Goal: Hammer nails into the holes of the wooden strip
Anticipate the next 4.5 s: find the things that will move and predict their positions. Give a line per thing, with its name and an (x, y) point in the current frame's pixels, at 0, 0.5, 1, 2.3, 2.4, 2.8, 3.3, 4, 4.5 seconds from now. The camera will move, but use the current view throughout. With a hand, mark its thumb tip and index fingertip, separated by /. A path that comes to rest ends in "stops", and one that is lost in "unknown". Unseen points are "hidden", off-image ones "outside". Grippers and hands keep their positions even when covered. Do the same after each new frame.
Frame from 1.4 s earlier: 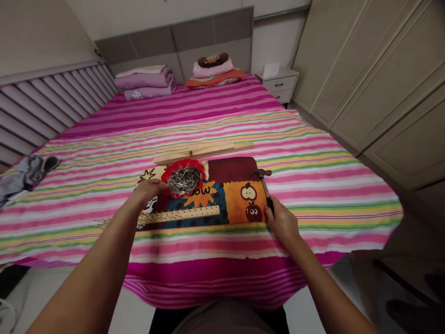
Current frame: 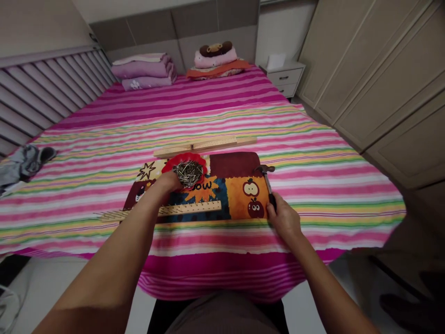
claw hammer with black grip: (270, 191) (269, 191) (270, 191) (203, 232) (201, 234) (199, 236) (265, 183) (270, 189) (270, 189)
small metal nail: hidden (170, 205) (181, 208) (185, 208) (185, 209) (185, 209) hidden hidden hidden
right hand: (269, 202)/(271, 192) (269, 202)/(271, 193) (269, 202)/(271, 192) (214, 254)/(205, 237) (213, 256)/(204, 238) (211, 257)/(203, 238) (264, 194)/(265, 184) (271, 200)/(271, 190) (271, 200)/(272, 190)

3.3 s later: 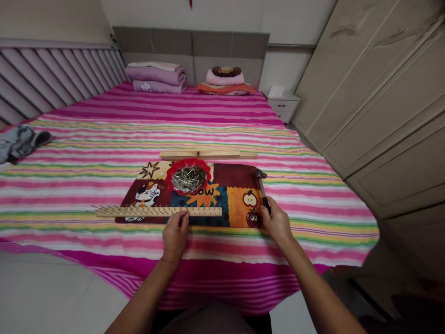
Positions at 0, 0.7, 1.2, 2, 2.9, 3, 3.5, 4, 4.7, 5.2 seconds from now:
claw hammer with black grip: (264, 196) (268, 202) (268, 203) (268, 202) (268, 203) (268, 203) (254, 218) (215, 235) (212, 236) (281, 199)
small metal nail: hidden hidden (180, 181) (185, 210) (191, 211) (192, 211) (191, 210) (193, 211) (193, 212) hidden
left hand: (186, 216)/(186, 214) (184, 183)/(177, 184) (182, 176)/(177, 180) (189, 211)/(182, 211) (192, 213)/(191, 213) (192, 212)/(191, 213) (193, 212)/(192, 214) (195, 213)/(196, 216) (194, 214)/(195, 218) (193, 217)/(194, 215)
right hand: (263, 206)/(264, 197) (268, 213)/(269, 203) (268, 213)/(269, 204) (268, 213)/(269, 204) (268, 214)/(269, 205) (268, 214)/(269, 205) (259, 236)/(254, 222) (224, 256)/(214, 240) (224, 257)/(214, 239) (278, 209)/(279, 202)

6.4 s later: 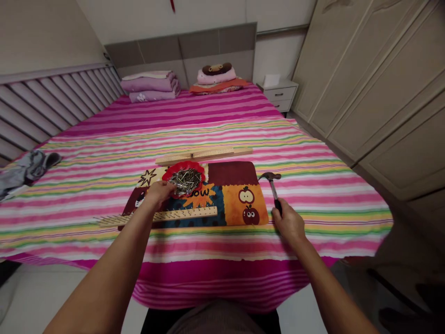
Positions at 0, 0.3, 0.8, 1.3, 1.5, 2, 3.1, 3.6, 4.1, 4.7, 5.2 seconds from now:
claw hammer with black grip: (275, 197) (275, 197) (276, 197) (276, 197) (275, 196) (276, 197) (275, 197) (277, 197) (216, 242) (209, 233) (246, 206)
small metal nail: hidden (172, 193) (173, 199) (186, 211) (189, 213) (192, 212) stops
right hand: (275, 207)/(277, 198) (276, 207)/(277, 198) (276, 207)/(277, 198) (276, 207)/(277, 198) (276, 207)/(278, 198) (276, 208)/(278, 198) (276, 208)/(278, 198) (277, 208)/(278, 199) (226, 263)/(218, 244) (217, 258)/(210, 239) (249, 224)/(248, 208)

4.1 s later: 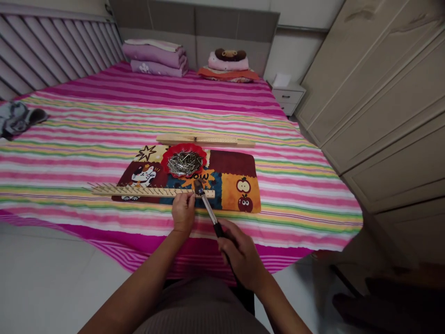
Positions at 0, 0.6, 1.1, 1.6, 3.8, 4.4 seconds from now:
claw hammer with black grip: (214, 220) (209, 211) (246, 192) (272, 188) hidden (272, 188)
left hand: (192, 195)/(193, 196) (192, 196)/(193, 198) (192, 196)/(193, 197) (191, 198)/(194, 198) (207, 205)/(211, 199) (195, 208)/(208, 200)
right hand: (222, 238)/(215, 222) (215, 233)/(209, 216) (247, 208)/(246, 195) (269, 195)/(272, 190) unknown

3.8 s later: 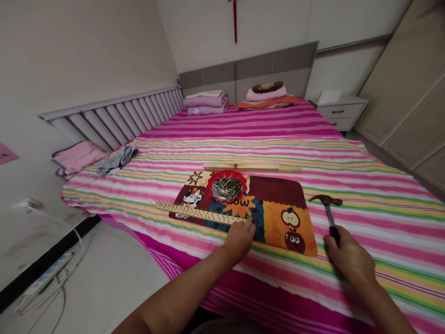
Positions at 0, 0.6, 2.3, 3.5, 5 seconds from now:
wooden strip studded with nails: (200, 214) (197, 212) (191, 209) stops
small metal nail: hidden hidden (212, 188) (219, 226) (221, 217)
left hand: (248, 233)/(252, 226) (236, 234)/(249, 227) (215, 188)/(212, 189) (219, 229)/(216, 223) (222, 220)/(220, 217)

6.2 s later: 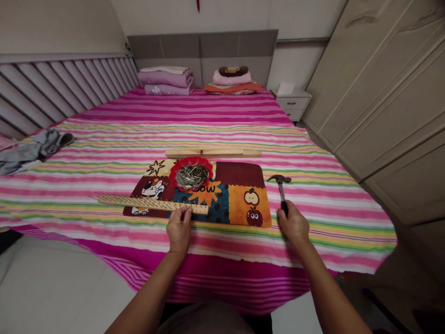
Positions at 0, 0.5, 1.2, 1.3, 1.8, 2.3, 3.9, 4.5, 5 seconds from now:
claw hammer with black grip: (283, 199) (247, 223) (202, 229) (203, 228) (241, 200) (254, 198) stops
small metal nail: hidden hidden hidden hidden hidden hidden (180, 180) (188, 201) (192, 208)
left hand: (188, 209)/(188, 210) (190, 210)/(191, 213) (191, 212)/(192, 216) (190, 212)/(192, 215) (190, 212)/(191, 213) (170, 189)/(171, 188) (183, 175)/(179, 177) (190, 201)/(184, 202) (193, 210)/(191, 210)
right hand: (281, 208)/(282, 201) (250, 238)/(248, 224) (210, 250)/(205, 231) (209, 252)/(205, 230) (241, 214)/(241, 200) (253, 210)/(254, 198) stops

